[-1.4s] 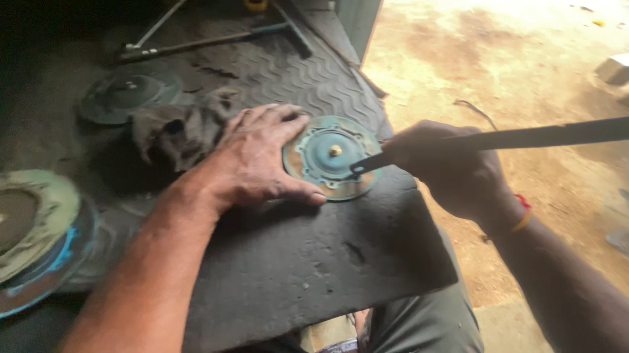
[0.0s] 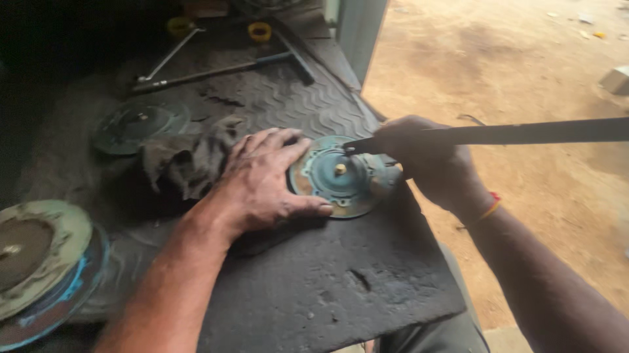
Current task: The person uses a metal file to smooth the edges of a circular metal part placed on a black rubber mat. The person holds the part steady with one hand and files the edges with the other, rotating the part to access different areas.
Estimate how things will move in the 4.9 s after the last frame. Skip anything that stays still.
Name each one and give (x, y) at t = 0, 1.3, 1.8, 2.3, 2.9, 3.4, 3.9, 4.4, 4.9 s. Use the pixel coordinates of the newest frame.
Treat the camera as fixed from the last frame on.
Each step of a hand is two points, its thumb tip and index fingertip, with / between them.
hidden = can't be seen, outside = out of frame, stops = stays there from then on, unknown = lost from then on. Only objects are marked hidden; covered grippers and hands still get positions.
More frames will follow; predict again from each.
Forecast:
long flat metal file: (491, 134) (474, 88) (452, 145) (458, 152) (462, 168) (467, 180) (470, 181) (482, 183) (485, 165)
right hand: (374, 144)/(359, 138) (365, 132)/(353, 130) (353, 160)/(342, 157) (337, 164)/(331, 162) (337, 178)/(335, 173) (347, 185)/(341, 179) (349, 186)/(346, 180) (379, 190)/(372, 184) (386, 185)/(378, 179)

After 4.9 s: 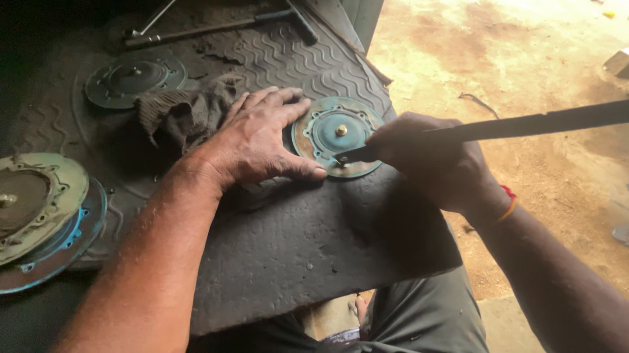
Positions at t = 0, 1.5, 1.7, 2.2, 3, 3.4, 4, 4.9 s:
long flat metal file: (486, 129) (488, 140) (493, 137) (499, 142) (511, 158) (507, 170) (510, 166) (511, 159)
left hand: (317, 181)/(302, 100) (318, 180)/(304, 99) (316, 180)/(302, 100) (318, 180)/(305, 99) (321, 182)/(303, 99) (355, 182)/(345, 96) (362, 181)/(342, 98) (363, 182)/(342, 98)
right hand: (385, 151)/(378, 145) (390, 154)/(379, 148) (391, 149)/(383, 141) (394, 152)/(386, 144) (401, 155)/(398, 147) (392, 155)/(387, 144) (398, 150)/(398, 140) (403, 136)/(396, 128)

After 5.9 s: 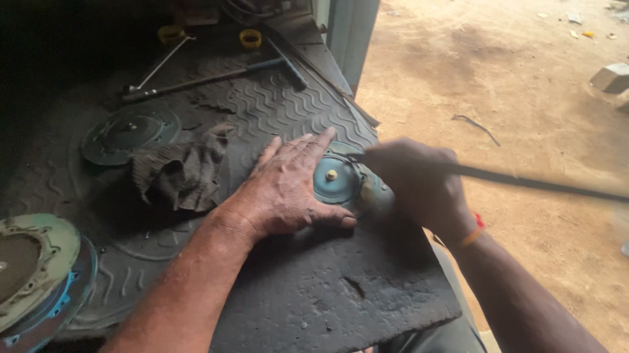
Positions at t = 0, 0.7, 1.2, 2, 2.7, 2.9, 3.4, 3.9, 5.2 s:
long flat metal file: (489, 176) (483, 153) (469, 141) (476, 171) (480, 189) (479, 178) (480, 189) (485, 192) (478, 162)
left hand: (349, 225)/(323, 126) (348, 226)/(316, 115) (338, 229)/(303, 114) (338, 227)/(315, 132) (338, 225)/(316, 136) (337, 224)/(315, 135) (336, 224)/(313, 134) stops
right hand: (379, 166)/(367, 159) (374, 159)/(363, 153) (359, 154)/(349, 149) (373, 162)/(363, 151) (377, 169)/(365, 162) (375, 165)/(367, 157) (381, 175)/(369, 170) (383, 175)/(376, 171) (373, 164)/(361, 159)

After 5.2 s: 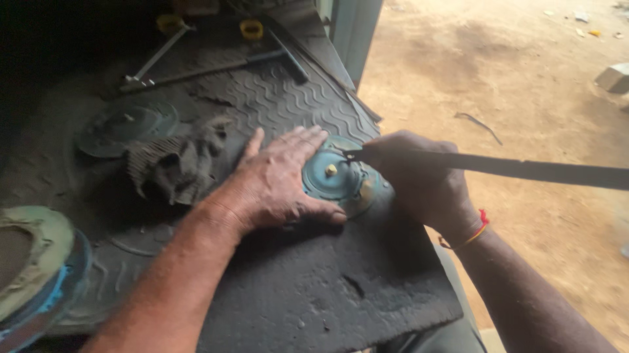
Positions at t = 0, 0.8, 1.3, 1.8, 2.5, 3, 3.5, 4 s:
long flat metal file: (488, 166) (477, 154) (453, 169) (443, 133) (459, 141) (451, 140) (454, 143) (457, 169)
teal metal disc with brass center: (331, 176) (338, 179) (341, 182) (344, 186) (338, 184) stops
left hand: (342, 225)/(319, 127) (345, 227)/(316, 112) (347, 198)/(309, 99) (220, 78)/(245, 80) (324, 214)/(298, 105) (324, 211)/(294, 105) (325, 209)/(292, 107) (320, 204)/(293, 104)
right hand: (380, 165)/(369, 158) (378, 163)/(362, 152) (363, 164)/(348, 153) (376, 150)/(356, 138) (347, 162)/(339, 151) (318, 171)/(316, 164) (332, 172)/(326, 168) (329, 183)/(323, 181)

